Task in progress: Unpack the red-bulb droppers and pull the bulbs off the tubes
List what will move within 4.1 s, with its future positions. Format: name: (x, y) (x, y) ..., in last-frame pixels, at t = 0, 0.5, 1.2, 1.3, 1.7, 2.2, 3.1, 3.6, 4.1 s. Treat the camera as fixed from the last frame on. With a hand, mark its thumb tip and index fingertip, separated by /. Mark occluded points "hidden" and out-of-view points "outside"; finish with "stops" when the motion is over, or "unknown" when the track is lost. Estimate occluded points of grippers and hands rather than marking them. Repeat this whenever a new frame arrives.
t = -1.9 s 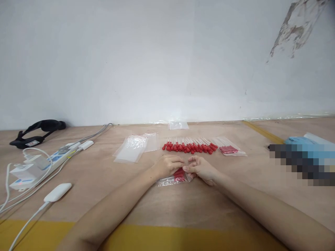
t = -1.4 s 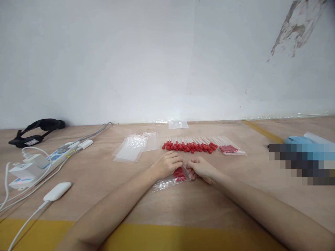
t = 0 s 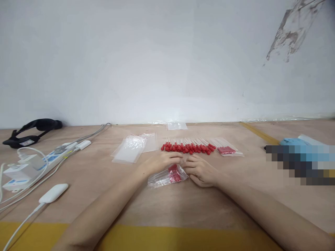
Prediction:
clear zip bag: (169, 176) (172, 174) (173, 173) (173, 171) (173, 171) (170, 169) stops
bunch of red-bulb droppers: hidden hidden (177, 169) (179, 167) (182, 166) (212, 134) hidden hidden hidden
bunch of red-bulb droppers: hidden hidden hidden hidden (174, 173) (174, 173) (174, 173) (175, 172) (182, 165)
left hand: (175, 160)/(182, 163) (171, 183)/(173, 162) (171, 177)/(174, 163) (170, 177)/(174, 163) (170, 177)/(174, 163) (167, 180)/(170, 162) (164, 169)/(169, 162) (167, 174)/(173, 164) (165, 176)/(172, 165)

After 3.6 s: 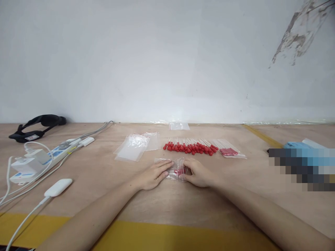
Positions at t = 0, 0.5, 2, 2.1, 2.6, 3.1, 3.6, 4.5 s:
clear zip bag: (173, 169) (174, 168) (163, 173) (161, 169) (132, 148) (128, 152) stops
clear zip bag: (229, 149) (229, 149) hidden (227, 148) (223, 131) (179, 177) (174, 170) (176, 177)
bunch of red-bulb droppers: (178, 171) (186, 164) hidden hidden hidden hidden hidden hidden
left hand: (169, 173)/(175, 163) (167, 175)/(174, 164) (158, 167)/(152, 167) (156, 163)/(151, 163) (129, 147)/(124, 144) (173, 183)/(179, 167) (177, 180)/(180, 167) (186, 171)/(188, 173)
right hand: (181, 175)/(182, 174) (187, 167)/(185, 165) unknown

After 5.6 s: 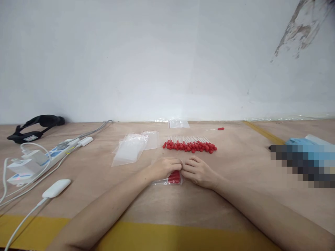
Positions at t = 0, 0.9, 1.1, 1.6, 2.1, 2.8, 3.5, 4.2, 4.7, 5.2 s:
clear zip bag: (169, 177) (175, 171) (174, 171) (174, 171) (175, 169) (173, 167) (173, 167) (173, 170) (167, 166) (163, 170)
bunch of red-bulb droppers: hidden hidden (176, 167) (178, 167) (185, 161) (194, 135) hidden hidden hidden hidden
bunch of red-bulb droppers: hidden hidden (175, 176) (175, 176) (176, 172) (175, 169) (175, 169) (183, 168) (204, 136) (176, 140)
left hand: (180, 167)/(179, 173) (172, 184)/(175, 161) (172, 181)/(174, 161) (173, 181)/(174, 161) (173, 180)/(174, 161) (171, 178)/(173, 160) (170, 178)/(171, 159) (172, 178)/(175, 160) (163, 174)/(168, 164) (168, 178)/(177, 167)
right hand: (185, 172)/(184, 176) (184, 165)/(179, 165) (182, 168)/(179, 167) (181, 174)/(179, 172) (187, 165)/(185, 162) (197, 137)/(192, 136) (188, 159)/(188, 160) (184, 172)/(182, 169) (208, 134)/(207, 131) (177, 142)/(172, 140)

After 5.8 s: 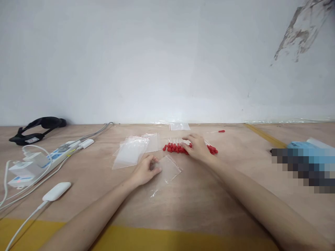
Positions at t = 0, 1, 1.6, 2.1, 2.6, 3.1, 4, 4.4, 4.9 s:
clear zip bag: (164, 175) (128, 152) stops
red rubber dropper bulb: (222, 131) (222, 131) (219, 129) (217, 127) (207, 143) (190, 168) (185, 168) stops
clear dropper tube: (214, 132) (214, 132) hidden hidden (180, 167) stops
left hand: (161, 168)/(158, 163) (144, 152)/(142, 147) (162, 159)/(165, 157) (162, 159)/(166, 156) (178, 170)/(180, 166) (178, 167)/(179, 169) (179, 169)/(178, 170) (179, 170)/(178, 172) (179, 171)/(178, 174)
right hand: (181, 144)/(182, 141) (184, 184)/(177, 176) (215, 134)/(209, 130) (217, 130)/(216, 128) (186, 170)/(179, 168) (187, 169)/(186, 169) (183, 169)/(183, 170) (184, 170)/(185, 171) (186, 171)/(187, 172)

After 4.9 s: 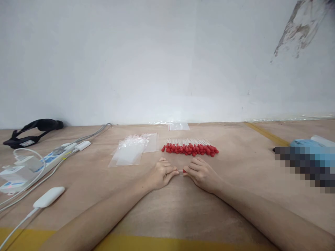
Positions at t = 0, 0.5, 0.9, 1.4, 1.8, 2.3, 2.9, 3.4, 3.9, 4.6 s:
red rubber dropper bulb: (185, 171) (188, 171) (204, 153) (205, 158) (203, 158) stops
clear dropper tube: (178, 171) (179, 171) (165, 152) (185, 160) (192, 160) (194, 164) stops
red rubber dropper bulb: hidden hidden hidden hidden hidden hidden (176, 154) (171, 168) (174, 174) (175, 178)
clear dropper tube: hidden hidden hidden hidden hidden hidden (186, 149) (181, 170) (181, 175) (183, 180)
left hand: (178, 172)/(177, 175) (175, 171)/(175, 174) (162, 157)/(167, 152) (186, 169)/(189, 170) (204, 180)/(203, 172) (194, 143)/(187, 146) (175, 156)/(175, 156) (169, 170)/(169, 169) (177, 176)/(176, 176) (177, 180)/(175, 183)
right hand: (185, 173)/(186, 174) (191, 172)/(189, 172) (203, 155)/(201, 152) (208, 160)/(204, 155) (203, 161)/(206, 161) (211, 152)/(211, 157) (206, 157)/(207, 154) (185, 173)/(181, 167) (183, 176)/(185, 179) (187, 179)/(185, 180)

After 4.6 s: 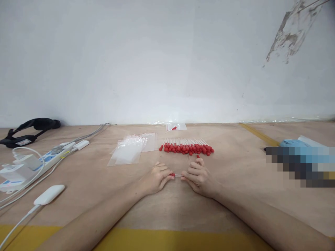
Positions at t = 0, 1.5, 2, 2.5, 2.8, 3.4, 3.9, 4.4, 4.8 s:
red rubber dropper bulb: (172, 175) (142, 156) (145, 157) stops
clear dropper tube: (180, 176) (160, 162) stops
red rubber dropper bulb: (174, 128) (174, 128) (174, 128) (175, 123) (183, 150) (186, 173) (185, 177) (188, 178) (209, 153)
clear dropper tube: (169, 132) (169, 132) (169, 132) (168, 125) (170, 149) (179, 174) (178, 177) (181, 178) (181, 161)
left hand: (174, 177)/(173, 180) (144, 155)/(146, 154) (162, 135)/(162, 134) (163, 129)/(162, 129) (161, 151)/(159, 154) (177, 177)/(179, 173) (177, 178)/(177, 178) (174, 177)/(176, 178) (175, 167)/(183, 161)
right hand: (184, 176)/(182, 177) (155, 172)/(161, 166) (195, 163)/(198, 167) (198, 160)/(198, 162) (193, 165)/(193, 150) (186, 175)/(184, 174) (186, 178)/(185, 178) (197, 177)/(190, 177) (209, 155)/(205, 151)

